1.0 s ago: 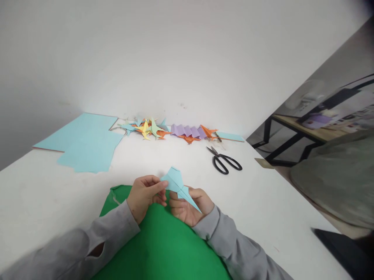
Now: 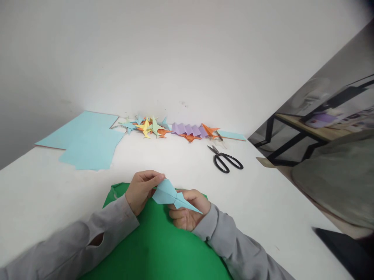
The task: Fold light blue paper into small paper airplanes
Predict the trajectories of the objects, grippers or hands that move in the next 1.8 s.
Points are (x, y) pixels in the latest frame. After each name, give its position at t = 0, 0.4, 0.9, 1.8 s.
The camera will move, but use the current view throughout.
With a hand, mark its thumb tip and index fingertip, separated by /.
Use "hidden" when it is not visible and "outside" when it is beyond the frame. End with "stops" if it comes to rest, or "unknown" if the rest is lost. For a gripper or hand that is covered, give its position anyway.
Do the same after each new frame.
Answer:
light blue paper airplane: (173, 197) (173, 196) (181, 187) (188, 173)
left hand: (165, 174)/(165, 181) (164, 172)/(163, 183) (169, 183)/(168, 175) (175, 187)/(173, 190)
right hand: (177, 195)/(176, 197) (178, 197)/(176, 198) (184, 190)/(182, 192) (184, 180)/(183, 180)

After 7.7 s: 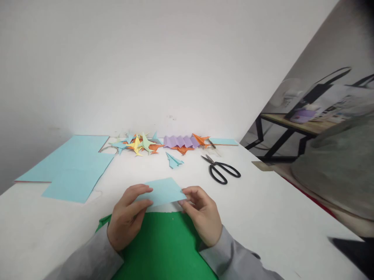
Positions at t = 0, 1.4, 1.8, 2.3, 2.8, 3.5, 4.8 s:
small light blue paper sheet: (162, 192) (164, 191) (164, 197) (156, 193) (162, 198) (162, 199) (161, 209)
left hand: (144, 202)/(155, 204) (150, 201)/(149, 197) (149, 197)/(148, 204) (142, 186)/(147, 185) (150, 196)/(153, 187) (152, 202)/(151, 180) (154, 207)/(155, 188)
right hand: (180, 199)/(182, 192) (177, 201)/(180, 211) (183, 194)/(182, 195) (186, 197)/(193, 175) (176, 209)/(174, 191) (168, 217)/(168, 202) (167, 221)/(162, 209)

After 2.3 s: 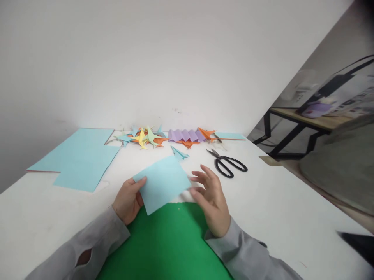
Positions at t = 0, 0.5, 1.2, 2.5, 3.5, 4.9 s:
small light blue paper sheet: (163, 184) (169, 188) (169, 190) (168, 199) (171, 188) (174, 179)
left hand: (149, 177)/(154, 176) (157, 186)/(160, 178) (159, 192)/(157, 172) (162, 197)/(162, 179) (161, 205)/(158, 200) (159, 191)/(153, 187)
right hand: (194, 188)/(200, 167) (182, 200)/(181, 182) (174, 207)/(175, 193) (174, 211)/(169, 199) (183, 197)/(183, 181) (180, 195)/(179, 194)

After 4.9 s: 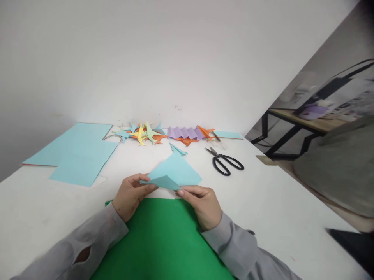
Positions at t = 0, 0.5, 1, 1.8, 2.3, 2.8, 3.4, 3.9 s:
small light blue paper sheet: (172, 175) (176, 189) (180, 216) (177, 210) (174, 217) (174, 219) stops
left hand: (157, 186)/(151, 182) (158, 187)/(155, 188) (165, 203)/(162, 198) (163, 188)/(156, 189) (162, 187)/(159, 189) (165, 197)/(160, 192) (165, 197)/(160, 192) (165, 192)/(159, 193)
right hand: (177, 191)/(177, 190) (195, 176)/(189, 167) (173, 204)/(176, 200) (174, 199)/(176, 199) (172, 200)/(176, 203) (172, 203)/(174, 208) (171, 204)/(173, 207) (172, 200)/(173, 209)

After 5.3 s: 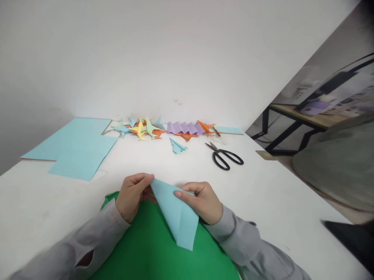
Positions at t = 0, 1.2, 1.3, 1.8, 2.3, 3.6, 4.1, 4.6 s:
left hand: (155, 174)/(156, 185) (155, 175)/(154, 189) (155, 175)/(154, 189) (155, 174)/(154, 188) (155, 175)/(156, 182) (153, 175)/(154, 182) (151, 173)/(152, 184) (164, 186)/(160, 197)

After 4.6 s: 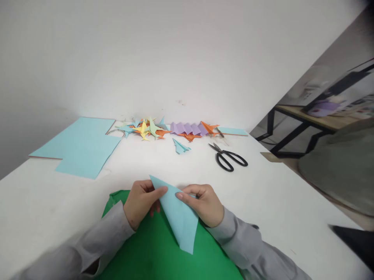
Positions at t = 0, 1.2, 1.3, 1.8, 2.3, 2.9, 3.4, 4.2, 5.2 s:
small light blue paper sheet: (179, 213) (178, 211) (178, 211) (179, 214) (181, 216) (181, 216) (184, 217) (185, 215) (183, 206)
left hand: (168, 186)/(164, 196) (166, 186)/(162, 195) (166, 186)/(162, 195) (168, 187)/(163, 197) (160, 178)/(152, 193) (166, 183)/(161, 197) (169, 185)/(161, 203) (175, 195)/(166, 222) (180, 206)/(169, 224)
right hand: (176, 193)/(177, 199) (177, 194)/(178, 199) (177, 194)/(178, 200) (178, 193)/(181, 202) (177, 193)/(182, 203) (178, 193)/(183, 203) (180, 193)/(184, 202) (181, 190)/(184, 199) (182, 185)/(183, 194)

